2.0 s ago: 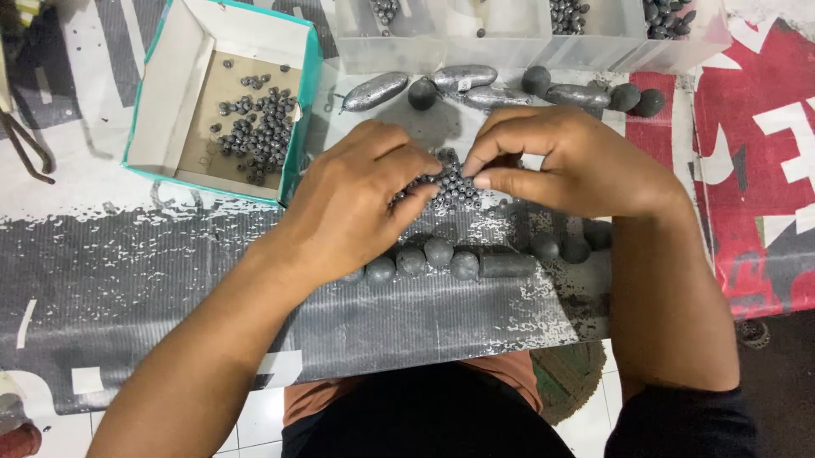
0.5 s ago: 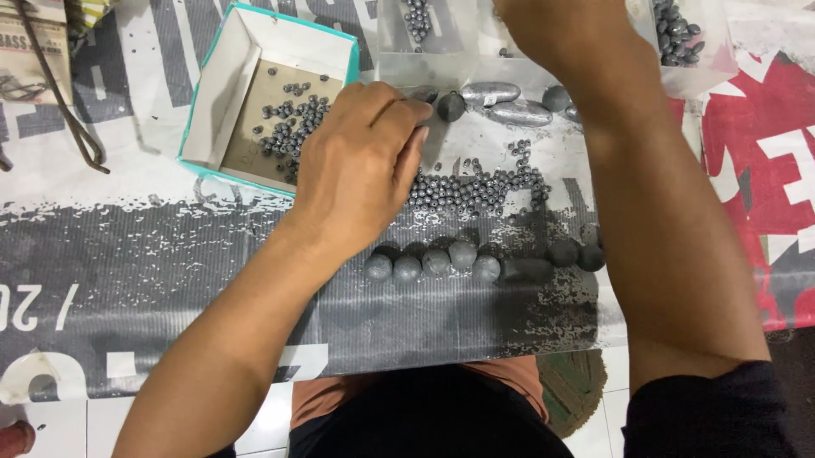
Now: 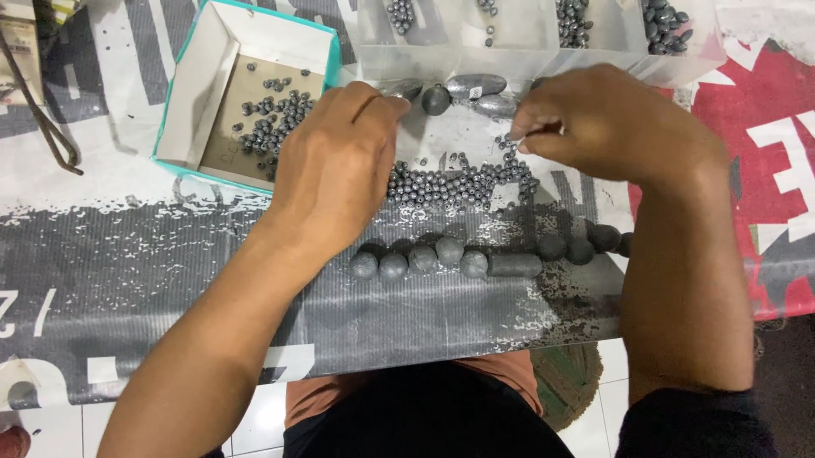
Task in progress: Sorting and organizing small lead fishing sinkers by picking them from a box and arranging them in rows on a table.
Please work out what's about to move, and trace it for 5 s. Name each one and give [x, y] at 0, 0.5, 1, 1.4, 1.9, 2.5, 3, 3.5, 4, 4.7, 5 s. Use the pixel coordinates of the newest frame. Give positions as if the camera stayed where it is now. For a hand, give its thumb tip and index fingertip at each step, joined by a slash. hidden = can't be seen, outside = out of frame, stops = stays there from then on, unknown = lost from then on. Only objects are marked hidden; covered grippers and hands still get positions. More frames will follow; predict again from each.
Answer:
left hand: [383, 120]/[402, 102] [367, 125]/[377, 134] [341, 165]/[361, 163] [357, 158]/[368, 167] [360, 159]/[369, 167] [331, 175]/[367, 182] [339, 176]/[369, 179] [341, 175]/[369, 180] [337, 179]/[374, 177] [340, 185]/[377, 179] [346, 187]/[376, 180]
right hand: [539, 138]/[530, 151] [540, 157]/[534, 163] [515, 181]/[520, 183] [530, 176]/[536, 187] [509, 186]/[519, 187] [508, 189]/[514, 188] [499, 191]/[516, 202] [508, 185]/[536, 204] [517, 187]/[537, 196] outside/[519, 12] [482, 37]/[523, 8]

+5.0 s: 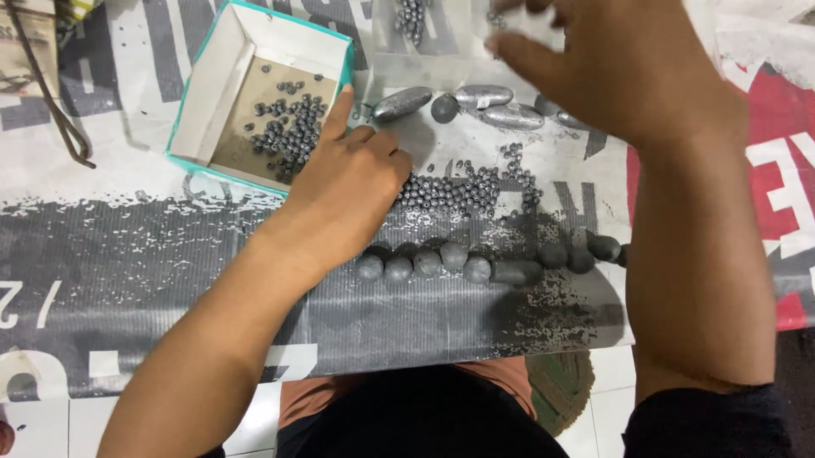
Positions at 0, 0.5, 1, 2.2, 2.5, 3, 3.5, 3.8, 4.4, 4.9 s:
left hand: [358, 188]/[389, 182] [361, 181]/[388, 188] [360, 183]/[389, 186] [360, 184]/[389, 183] [361, 182]/[388, 187] [361, 183]/[388, 187] [364, 182]/[389, 187] [364, 183]/[391, 184] [405, 142]/[422, 130] [92, 434]/[120, 365]
right hand: [500, 48]/[539, 23] [552, 200]/[546, 201] [538, 208]/[551, 212] [559, 165]/[555, 162] [554, 168]/[546, 160] [514, 2]/[534, 5] [536, 189]/[522, 190] [533, 203]/[521, 199] [531, 200]/[532, 195] [553, 191]/[551, 186]

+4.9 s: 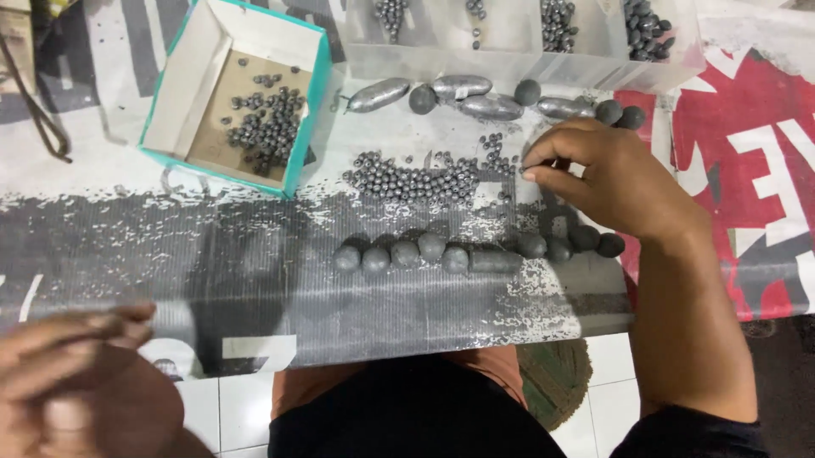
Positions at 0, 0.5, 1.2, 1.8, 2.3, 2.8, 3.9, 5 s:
left hand: [63, 413]/[95, 349] [394, 202]/[399, 170] [343, 166]/[387, 157] [361, 160]/[401, 147] [365, 158]/[398, 149] [376, 172]/[414, 157] [362, 150]/[387, 139] [358, 134]/[382, 137]
right hand: [531, 177]/[530, 172] [477, 75]/[479, 79] [504, 142]/[495, 143] [501, 154]/[504, 163] [471, 165]/[471, 159] [465, 160]/[471, 161] unknown

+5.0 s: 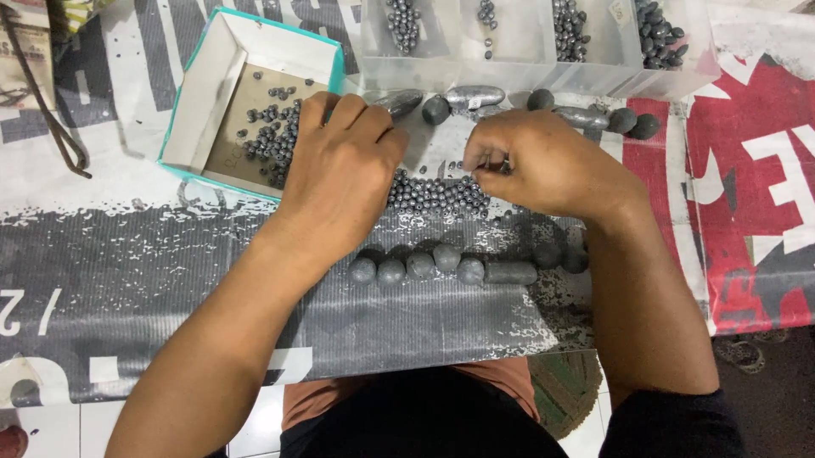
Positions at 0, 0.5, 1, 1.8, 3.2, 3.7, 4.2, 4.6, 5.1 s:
small lead sinker: hidden hidden hidden hidden hidden [464, 133] [430, 118] hidden hidden
left hand: [366, 149]/[390, 151] [375, 134]/[390, 136] [418, 178]/[416, 161] [450, 151]/[440, 147] [436, 151]/[435, 140] [457, 159]/[451, 153] [430, 134]/[424, 130] [411, 124]/[414, 80] [396, 107]/[383, 63]
right hand: [478, 178]/[473, 175] [461, 190]/[459, 189] [466, 192]/[466, 192] [454, 158]/[443, 144] [520, 217]/[517, 231] [466, 148]/[455, 130] [438, 128]/[428, 117] [419, 131]/[421, 125] [425, 45]/[420, 24]

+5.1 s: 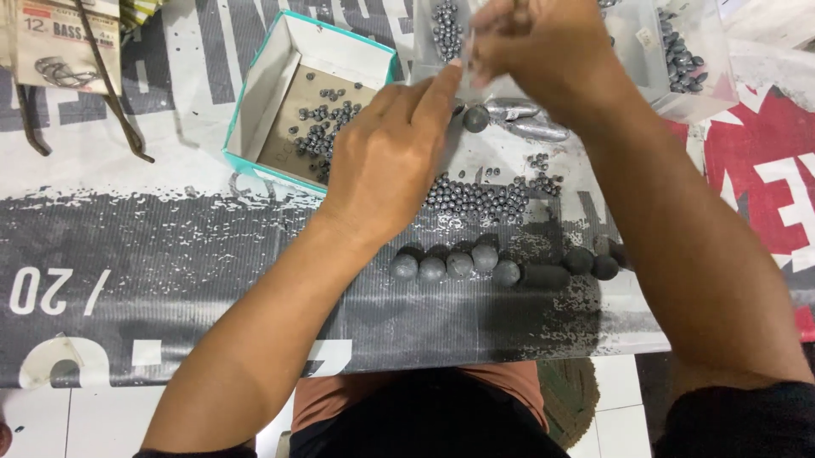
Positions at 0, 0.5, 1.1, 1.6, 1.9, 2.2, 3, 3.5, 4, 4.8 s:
left hand: [451, 111]/[451, 68] [408, 104]/[431, 65] [407, 115]/[409, 128] [376, 169]/[386, 169] [375, 179]/[387, 181] [373, 182]/[388, 184] [414, 196]/[411, 199] [440, 165]/[433, 163] [448, 133]/[441, 127] [424, 126]/[411, 118]
right hand: [479, 55]/[478, 36] [475, 66]/[454, 76] [434, 166]/[437, 171] [444, 168]/[443, 170] [435, 187]/[429, 182] [435, 184]/[440, 183] [438, 180]/[450, 174] [464, 152]/[461, 147] [457, 130]/[453, 128] [460, 35]/[484, 12]

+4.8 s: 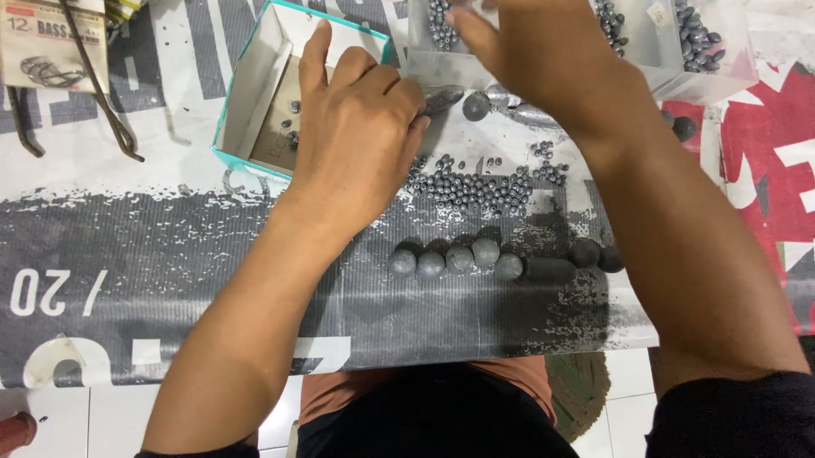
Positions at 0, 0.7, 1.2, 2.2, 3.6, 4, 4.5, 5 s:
small lead sinker: hidden hidden hidden hidden [476, 166] [486, 132] [488, 88] hidden
left hand: [420, 120]/[407, 113] [424, 195]/[428, 191] [431, 175]/[438, 176] [424, 192]/[432, 197] [468, 170]/[464, 166] [481, 136]/[480, 131] [471, 123]/[479, 99] [448, 100]/[457, 95]
right hand: [457, 23]/outside [462, 186]/[457, 181] [486, 166]/[485, 163] [488, 203]/[476, 195] [480, 174]/[477, 160] [495, 139]/[491, 113] [490, 89]/[488, 82] [483, 6]/outside

